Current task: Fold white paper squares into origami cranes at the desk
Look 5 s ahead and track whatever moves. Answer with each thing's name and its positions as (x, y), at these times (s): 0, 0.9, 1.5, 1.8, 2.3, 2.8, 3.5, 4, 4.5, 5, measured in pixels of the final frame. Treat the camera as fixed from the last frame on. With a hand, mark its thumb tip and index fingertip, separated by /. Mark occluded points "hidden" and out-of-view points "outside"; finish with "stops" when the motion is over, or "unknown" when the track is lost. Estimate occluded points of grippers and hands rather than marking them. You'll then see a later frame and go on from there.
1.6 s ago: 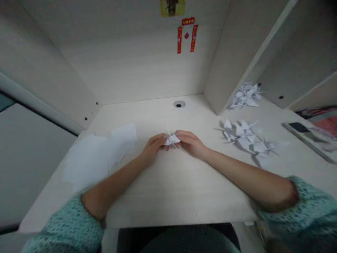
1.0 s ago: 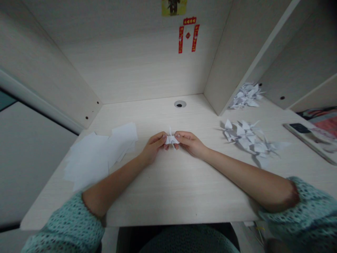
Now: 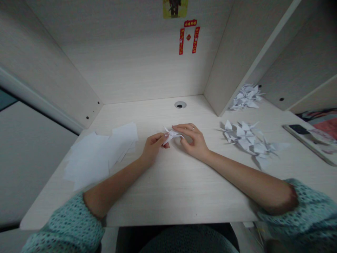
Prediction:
white origami crane: (172, 134) (175, 143) (175, 143) (175, 142) (175, 141) (169, 135) (171, 136) (170, 136) (169, 135) (172, 137)
left hand: (168, 134)/(169, 145) (175, 143)/(171, 140) (174, 145)/(171, 141) (173, 144)/(172, 141) (172, 143)/(171, 139) (167, 137)/(165, 134) (168, 139)/(166, 135) (169, 138)/(167, 135) (167, 138)/(166, 135) (169, 139)/(169, 136)
right hand: (181, 137)/(172, 128) (177, 137)/(171, 135) (178, 138)/(170, 136) (178, 138)/(178, 145) (178, 138)/(177, 142) (170, 142)/(170, 144) (171, 142)/(172, 144) (170, 144)/(170, 145) (179, 132)/(177, 129) (182, 134)/(182, 135)

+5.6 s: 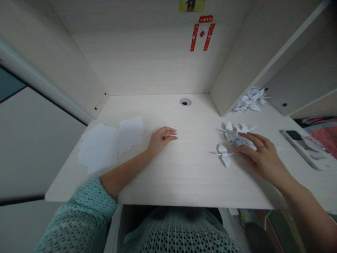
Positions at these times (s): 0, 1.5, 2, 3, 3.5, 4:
white origami crane: (223, 153) (238, 151) stops
white paper square: (131, 126) (131, 126) (131, 128) (131, 132) (172, 130) (174, 133)
left hand: (177, 138)/(176, 133) (171, 132)/(173, 133) (138, 144)/(129, 132) (135, 140)/(129, 136) (176, 142)/(179, 133) (165, 130)/(163, 136)
right hand: (239, 153)/(237, 152) (182, 146)/(176, 137) (176, 153)/(170, 146) (176, 153)/(170, 145) (179, 133)/(175, 136) unknown

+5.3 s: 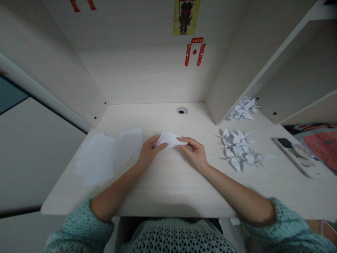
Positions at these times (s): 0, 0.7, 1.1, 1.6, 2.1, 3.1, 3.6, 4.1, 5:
white paper square: (171, 141) (169, 144) (168, 144) (169, 145) (166, 143) (165, 143) (174, 145) (172, 147) (171, 148)
left hand: (168, 144)/(167, 139) (167, 144)/(166, 136) (166, 144)/(165, 135) (166, 145)/(165, 136) (162, 142)/(161, 135) (161, 139)/(160, 135) (169, 146)/(165, 136) (169, 145)/(169, 152) (168, 145)/(163, 154)
right hand: (178, 147)/(178, 140) (177, 147)/(178, 140) (177, 148)/(175, 140) (177, 148)/(174, 140) (175, 148)/(174, 141) (181, 142)/(179, 140) (175, 146)/(177, 153) (173, 147)/(175, 153) (174, 150)/(179, 156)

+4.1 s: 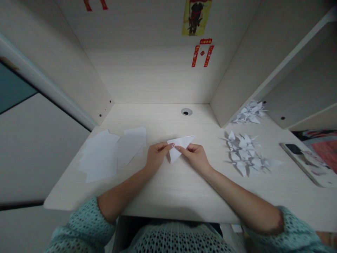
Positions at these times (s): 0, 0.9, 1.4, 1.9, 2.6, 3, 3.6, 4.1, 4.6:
white paper square: (177, 147) (176, 148) (177, 146) (175, 144) (174, 142) (175, 154) (170, 154) (163, 145) (163, 144)
left hand: (174, 145)/(173, 152) (173, 145)/(167, 154) (177, 151)/(177, 155) (174, 150)/(171, 156) (176, 148)/(176, 151) (175, 146)/(176, 145) (171, 143)/(167, 150) (163, 135)/(163, 139) unknown
right hand: (178, 148)/(179, 154) (179, 150)/(183, 157) (181, 148)/(185, 157) (203, 130)/(199, 133) (184, 143)/(182, 146) (180, 150)/(181, 155) (174, 151)/(178, 157) (175, 151)/(177, 156) (176, 151)/(183, 156)

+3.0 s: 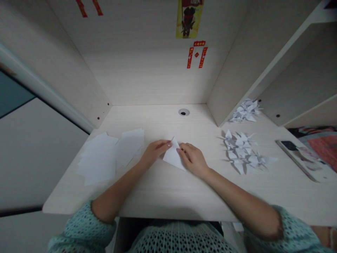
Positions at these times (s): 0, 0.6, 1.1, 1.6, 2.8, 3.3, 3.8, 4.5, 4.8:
white paper square: (173, 155) (168, 154) (161, 145) (161, 145) (167, 152) (172, 146) (171, 142) (171, 144) (172, 146)
left hand: (173, 146)/(174, 146) (169, 143)/(165, 151) (161, 135)/(161, 139) unknown
right hand: (178, 150)/(179, 155) (172, 152)/(176, 157) (173, 151)/(175, 156) (174, 151)/(181, 156) (174, 150)/(173, 153) (180, 145)/(179, 150) (176, 151)/(176, 142) (179, 149)/(177, 147) (179, 148)/(179, 147)

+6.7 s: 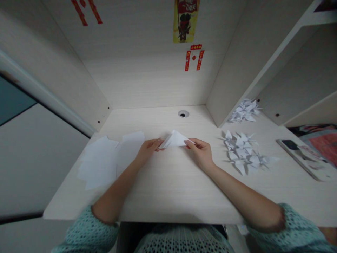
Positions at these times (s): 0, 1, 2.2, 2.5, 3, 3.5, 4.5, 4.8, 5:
white paper square: (175, 140) (172, 146) (173, 152) (172, 154) (173, 149) (173, 150) (176, 145) stops
left hand: (162, 140)/(166, 144) (168, 146)/(167, 138) (172, 148)/(171, 146) (173, 150)/(172, 146) (168, 145)/(167, 146) (167, 144)/(163, 150) (178, 154)/(176, 148) (177, 154)/(177, 151) (178, 155)/(178, 153)
right hand: (185, 143)/(184, 143) (180, 149)/(179, 143) (179, 151)/(175, 144) (178, 152)/(173, 147) (174, 153)/(175, 148) (173, 152)/(179, 159) (178, 150)/(180, 157) stops

